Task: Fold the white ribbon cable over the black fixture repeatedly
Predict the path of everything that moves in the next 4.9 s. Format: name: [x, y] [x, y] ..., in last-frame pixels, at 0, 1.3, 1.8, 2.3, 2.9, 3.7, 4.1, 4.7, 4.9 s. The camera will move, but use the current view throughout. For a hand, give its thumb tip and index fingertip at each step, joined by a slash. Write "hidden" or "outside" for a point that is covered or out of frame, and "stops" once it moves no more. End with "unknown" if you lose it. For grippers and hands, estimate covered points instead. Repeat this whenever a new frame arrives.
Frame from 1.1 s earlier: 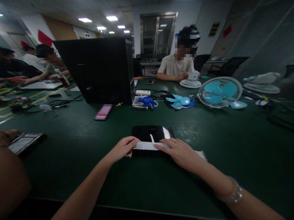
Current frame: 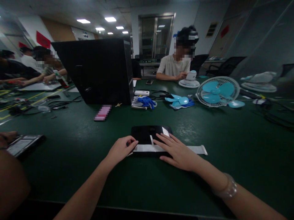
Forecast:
white ribbon cable: [165, 149] [207, 130] [235, 135] [236, 137] [184, 124] [174, 165] [174, 166] [172, 170] [171, 165]
glossy black fixture: [152, 141] [213, 126] [253, 138] [252, 137] [252, 137] [248, 136] [211, 136] [157, 137] [156, 138]
left hand: [138, 142]/[136, 143] [134, 138]/[134, 141] [134, 138]/[134, 140] [134, 138]/[134, 141] [130, 132]/[134, 132] [141, 150]/[142, 152] stops
right hand: [162, 158]/[154, 141] [203, 130]/[213, 126] [228, 131]/[246, 135] [228, 135]/[234, 135] [194, 133]/[186, 123] [218, 128]/[228, 129] unknown

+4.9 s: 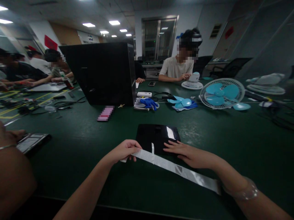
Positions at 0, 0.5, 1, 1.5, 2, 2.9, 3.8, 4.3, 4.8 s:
white ribbon cable: [173, 167] [169, 158] [170, 149] [170, 151] [170, 151] [223, 132] [196, 139] [172, 147] [174, 161]
glossy black fixture: [158, 139] [157, 142] [157, 142] [157, 142] [157, 142] [233, 128] [253, 138] stops
left hand: [141, 150]/[142, 152] [141, 147]/[142, 149] [140, 143]/[140, 147] [140, 145]/[140, 147] [137, 140]/[137, 138] [137, 140]/[137, 138] [136, 140]/[137, 138] [136, 135]/[141, 139] [141, 148]/[143, 149]
right hand: [180, 157]/[163, 150] [173, 162]/[161, 148] [173, 153]/[158, 148] [165, 159]/[157, 151] [171, 166]/[160, 144] [217, 132]/[226, 130] unknown

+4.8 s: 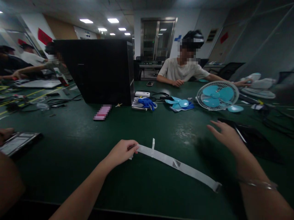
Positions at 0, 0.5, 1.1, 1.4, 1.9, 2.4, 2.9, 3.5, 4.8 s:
white ribbon cable: [172, 162] [172, 163] [169, 164] [169, 161] [168, 163] [165, 154] [165, 150] stops
glossy black fixture: [248, 140] [235, 135] [158, 135] [159, 136] [154, 142] stops
left hand: [139, 148]/[140, 150] [139, 148]/[140, 151] [139, 147]/[136, 152] [139, 147]/[136, 151] [139, 146]/[136, 151] [141, 144]/[140, 148] [136, 143]/[135, 145] [131, 138]/[132, 141] [130, 137]/[132, 140]
right hand: [207, 129]/[206, 126] [213, 137]/[215, 131] [178, 153]/[164, 143] [179, 154]/[163, 145] [176, 159]/[161, 150] [163, 158]/[151, 149] [164, 154]/[152, 149] [159, 162]/[152, 147] [168, 158]/[162, 138]

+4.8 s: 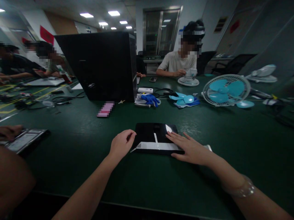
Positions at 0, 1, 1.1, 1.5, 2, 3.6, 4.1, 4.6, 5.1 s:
white ribbon cable: [170, 147] [196, 130] [207, 129] [234, 132] [235, 133] [179, 162] [178, 174] [171, 156] [173, 146]
glossy black fixture: [158, 138] [197, 123] [211, 124] [250, 134] [250, 134] [236, 129] [165, 131] [157, 138] [157, 139]
left hand: [134, 134]/[135, 136] [134, 134]/[135, 137] [134, 134]/[135, 137] [135, 135]/[136, 137] [135, 135]/[135, 137] [145, 146]/[146, 150] [145, 148]/[143, 152] [141, 140]/[141, 144] [140, 138]/[139, 141]
right hand: [172, 155]/[166, 135] [195, 133]/[200, 125] [204, 129]/[213, 125] [230, 131]/[251, 136] [227, 131]/[238, 133] [213, 131]/[212, 127] [177, 148]/[167, 137] [180, 156]/[169, 138] [185, 147]/[170, 142]

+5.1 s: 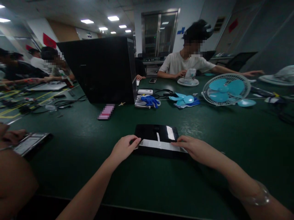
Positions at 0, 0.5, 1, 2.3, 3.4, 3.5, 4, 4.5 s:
white ribbon cable: [174, 147] [172, 148] [169, 149] [168, 147] [225, 130] [229, 129] [240, 132] [233, 127]
glossy black fixture: [158, 140] [158, 140] [158, 140] [156, 140] [231, 129] [238, 128] [254, 133] [254, 133]
left hand: [140, 139]/[139, 143] [142, 144]/[138, 142] [142, 147]/[138, 144] [132, 131]/[133, 132] [133, 134]/[133, 133] stops
right hand: [186, 148]/[171, 143] [182, 150]/[168, 143] [164, 159]/[155, 146] [169, 159]/[162, 140] unknown

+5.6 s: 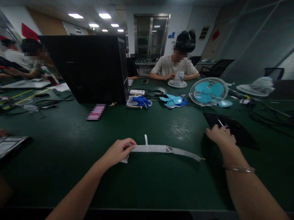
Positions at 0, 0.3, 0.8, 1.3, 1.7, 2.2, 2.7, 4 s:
white ribbon cable: [164, 149] [164, 150] [164, 157] [163, 162] [161, 158] [159, 147] stops
glossy black fixture: [230, 130] [222, 128] [169, 122] [149, 138] stops
left hand: [135, 147]/[136, 148] [134, 147]/[136, 148] [135, 151]/[136, 152] [133, 153]/[134, 154] [133, 150]/[133, 152] [134, 143]/[134, 143] [132, 144]/[135, 143] [121, 130]/[122, 129]
right hand: [205, 128]/[212, 126] [204, 132]/[205, 129] [176, 138]/[167, 131] [170, 154]/[154, 150] [166, 155]/[154, 148] [161, 150]/[148, 145] [160, 150]/[148, 145] [161, 155]/[153, 141]

